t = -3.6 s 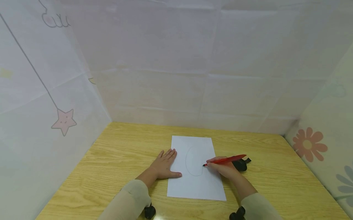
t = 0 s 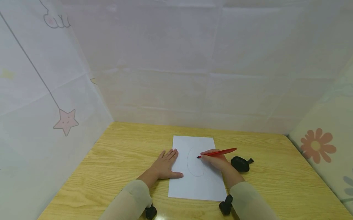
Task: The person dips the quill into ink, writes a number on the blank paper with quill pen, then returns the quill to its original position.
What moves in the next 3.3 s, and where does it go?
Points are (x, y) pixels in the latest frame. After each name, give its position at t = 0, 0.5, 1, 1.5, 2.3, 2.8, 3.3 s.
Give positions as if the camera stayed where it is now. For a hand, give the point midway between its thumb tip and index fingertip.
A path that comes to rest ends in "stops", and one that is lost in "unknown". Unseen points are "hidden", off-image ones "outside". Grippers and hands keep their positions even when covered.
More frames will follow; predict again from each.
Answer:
red feather quill pen: (218, 153) (216, 152) (214, 152) (211, 152) stops
right hand: (205, 157) (204, 155) (201, 155) (200, 155) (197, 155) stops

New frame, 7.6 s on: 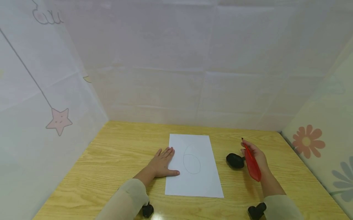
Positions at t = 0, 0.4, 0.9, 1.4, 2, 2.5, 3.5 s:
red feather quill pen: (250, 161) (245, 160) (246, 163) (250, 169) (253, 174) (254, 179) (254, 180)
right hand: (246, 144) (247, 143) (247, 142) (254, 148) (253, 155) (252, 159) (251, 160)

